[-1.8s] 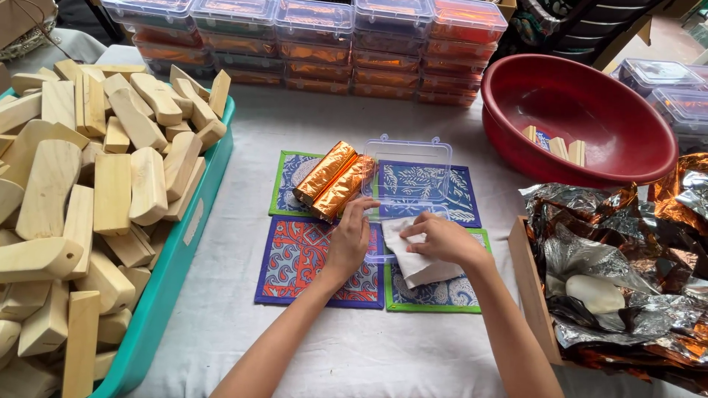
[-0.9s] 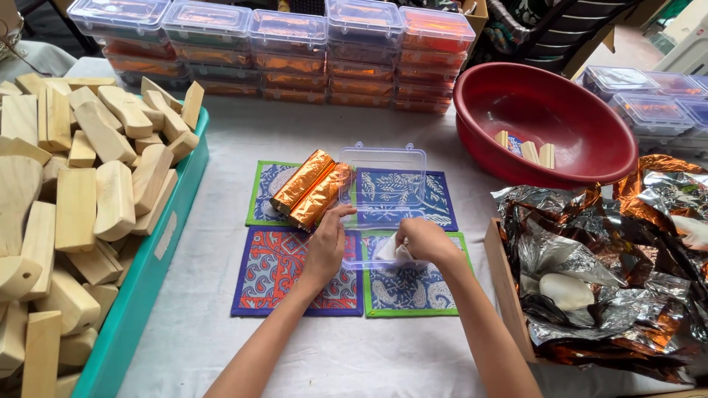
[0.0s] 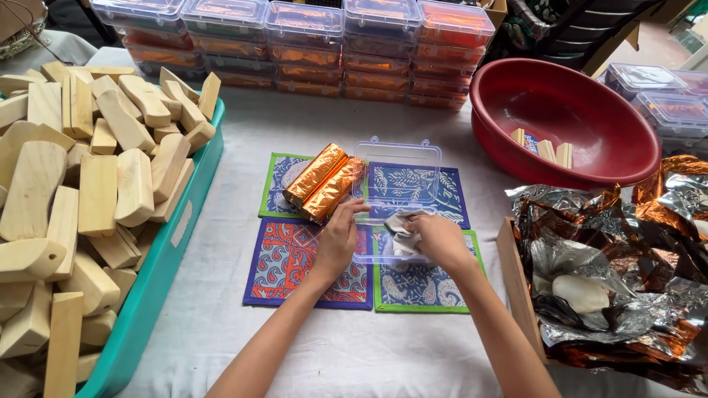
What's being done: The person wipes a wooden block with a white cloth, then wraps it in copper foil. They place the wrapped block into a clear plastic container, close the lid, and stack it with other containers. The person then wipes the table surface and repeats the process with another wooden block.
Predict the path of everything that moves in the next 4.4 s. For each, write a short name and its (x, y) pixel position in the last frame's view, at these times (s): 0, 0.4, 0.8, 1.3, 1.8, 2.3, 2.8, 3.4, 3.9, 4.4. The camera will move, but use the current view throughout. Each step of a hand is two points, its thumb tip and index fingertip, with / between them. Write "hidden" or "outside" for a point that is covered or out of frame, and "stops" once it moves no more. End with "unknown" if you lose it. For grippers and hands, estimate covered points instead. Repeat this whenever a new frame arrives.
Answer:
white cloth: (403, 234) (387, 247) (364, 244) (403, 236) (383, 254) (367, 230) (405, 248) (364, 230) (419, 238) (485, 185)
right hand: (416, 245)/(404, 229) (407, 246)/(397, 246) (371, 228)/(361, 225) (412, 234)/(408, 229) (390, 245)/(383, 246) (377, 225)/(365, 220) (412, 243)/(409, 242) (370, 235)/(359, 228) (430, 226)/(419, 220) (451, 182)/(476, 167)

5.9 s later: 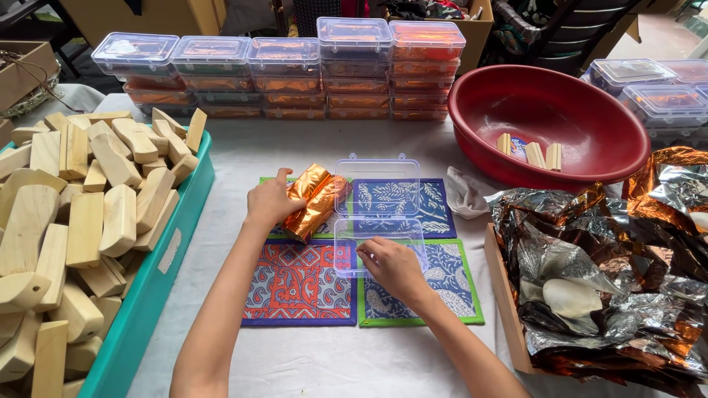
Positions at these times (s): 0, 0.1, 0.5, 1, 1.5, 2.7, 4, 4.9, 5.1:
copper foil-wrapped block: (304, 189) (304, 190) (298, 174) (388, 210) (386, 213) (378, 255) stops
copper foil-wrapped block: (319, 208) (319, 208) (319, 208) (319, 208) (319, 208) (319, 208) (321, 199) (409, 207) (414, 206)
left hand: (302, 200)/(286, 173) (302, 202)/(286, 172) (297, 184)/(271, 167) (379, 215)/(363, 195) (378, 221)/(373, 200) (374, 245)/(372, 221) (322, 218)/(294, 195) (381, 227)/(369, 204) (387, 231)/(374, 202)
right hand: (359, 256)/(362, 253) (359, 256)/(361, 253) (361, 247)/(359, 232) (404, 217)/(395, 211) (405, 216)/(405, 214) (392, 244)/(391, 235) (402, 217)/(404, 207) (415, 217)/(408, 207) (422, 217)/(410, 200)

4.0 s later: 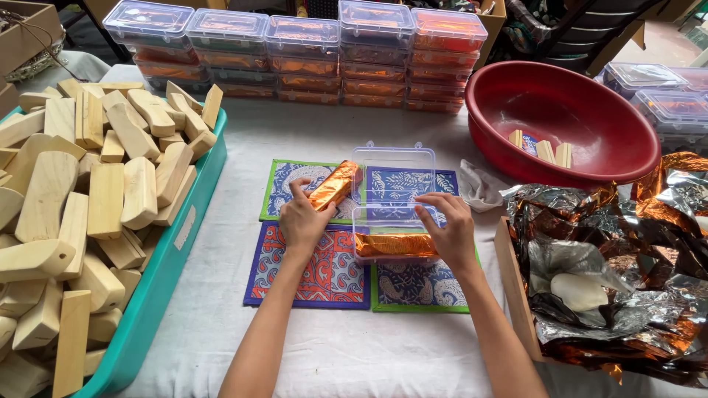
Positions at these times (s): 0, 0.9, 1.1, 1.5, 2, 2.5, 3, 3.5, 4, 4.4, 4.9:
copper foil-wrapped block: (332, 187) (425, 199) (430, 198) (440, 195) (417, 213) (399, 254) (398, 217) (389, 218) stops
left hand: (332, 205)/(305, 181) (397, 217)/(383, 194) (403, 221)/(389, 192) (401, 237)/(395, 204) (387, 248)/(381, 225) (382, 234)/(378, 231) (381, 235)/(369, 209) (351, 193)/(351, 185) (375, 219)/(369, 198) (373, 221)/(369, 214) (375, 226)/(371, 218)
right hand: (416, 208)/(418, 199) (430, 210)/(422, 199) (437, 210)/(426, 192) (453, 202)/(446, 193) (443, 212)/(443, 207) (418, 240)/(411, 235) (415, 215)/(410, 210) (401, 213)/(397, 206) (400, 213)/(403, 205) (403, 210)/(406, 197) (407, 213)/(407, 202)

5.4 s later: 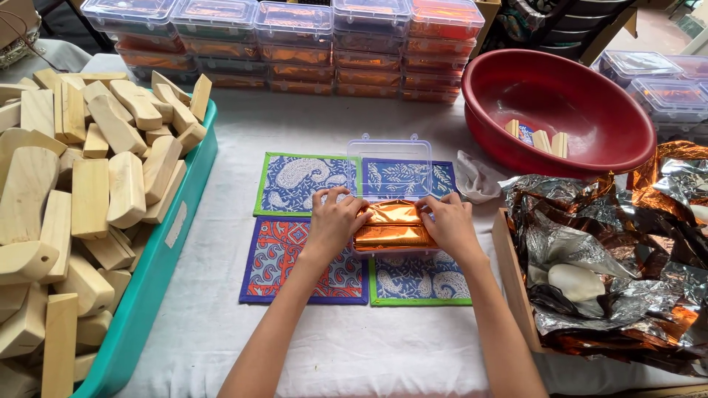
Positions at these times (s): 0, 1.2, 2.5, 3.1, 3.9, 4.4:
copper foil-wrapped block: (393, 237) (393, 237) (395, 235) (393, 236) (396, 221) (389, 221)
left hand: (371, 216)/(364, 205) (377, 229)/(363, 207) (345, 199)/(341, 196) (361, 223)/(352, 194) (359, 213)/(360, 189) (376, 215)/(367, 182)
right hand: (421, 213)/(418, 205) (427, 214)/(431, 185) (444, 210)/(428, 207) (419, 257)/(410, 206) (419, 224)/(418, 198) (410, 221)/(424, 178)

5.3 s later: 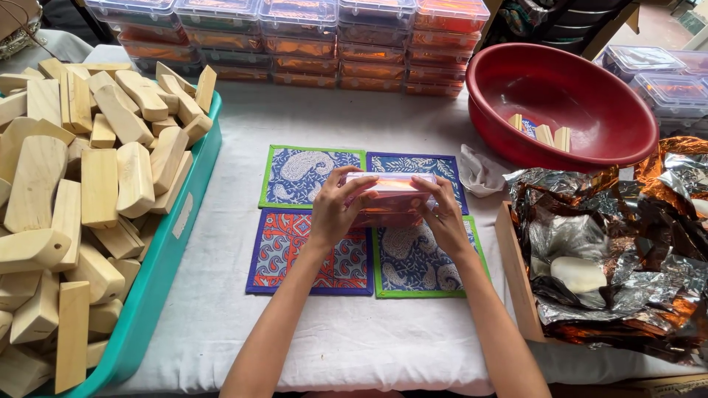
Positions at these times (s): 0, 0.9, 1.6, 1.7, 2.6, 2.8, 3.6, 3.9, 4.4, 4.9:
clear plastic container with hinged lid: (388, 199) (385, 193) (383, 202) (383, 201) (393, 206) (388, 205) (391, 214) (394, 208) (396, 205) (381, 208)
white cloth: (481, 171) (479, 169) (409, 210) (402, 198) (386, 216) (422, 215) (423, 200) (385, 222) (434, 194) (461, 201)
copper foil-wrapped block: (388, 213) (387, 200) (369, 213) (356, 212) (367, 214) (369, 214) (388, 229) (392, 225) (399, 218) (381, 222)
copper foil-wrapped block: (388, 191) (383, 180) (368, 191) (355, 189) (416, 193) (369, 192) (386, 201) (422, 193) (391, 193) (381, 197)
left hand: (375, 195)/(375, 176) (375, 227)/(346, 168) (366, 241)/(346, 166) (366, 240)/(345, 166) (360, 221)/(335, 161) (365, 240)/(336, 163) (362, 189)/(370, 183) (337, 182)/(366, 184) (358, 188)/(363, 184) (353, 188)/(353, 176)
right hand: (413, 202)/(413, 178) (445, 196)/(464, 183) (395, 202)/(396, 178) (371, 191)/(377, 166) (349, 216)/(349, 185) (389, 210)/(394, 183) (422, 186)/(430, 174) (347, 230)/(354, 192) (435, 184)/(433, 186) (439, 205)/(453, 187)

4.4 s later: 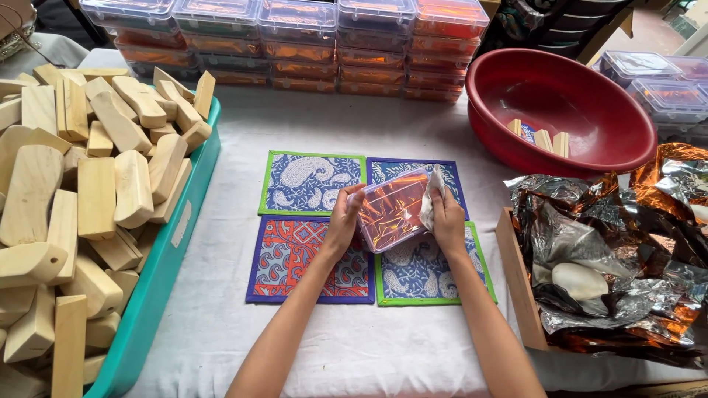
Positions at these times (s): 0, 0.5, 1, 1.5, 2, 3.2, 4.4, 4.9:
clear plastic container with hinged lid: (396, 211) (381, 214) (382, 215) (354, 187) (363, 199) (313, 72) (297, 11) (299, 8)
white cloth: (434, 199) (460, 206) (475, 185) (458, 184) stops
copper foil-wrapped block: (399, 224) (381, 228) (381, 230) (359, 200) (366, 212) (312, 79) (296, 13) (298, 10)
copper foil-wrapped block: (392, 199) (381, 203) (383, 205) (349, 175) (360, 186) (316, 60) outside outside
left hand: (358, 194)/(363, 190) (354, 194)/(353, 182) (354, 196)/(358, 183) (309, 178)/(320, 173) (320, 182)/(329, 174) (280, 73)/(287, 87) (304, 25)/(243, 18) (304, 24)/(252, 7)
right hand: (434, 190)/(433, 191) (439, 211)/(452, 193) (451, 208)/(482, 177) (402, 316)/(395, 264) (403, 261)/(410, 218) (393, 239)/(402, 214) unknown

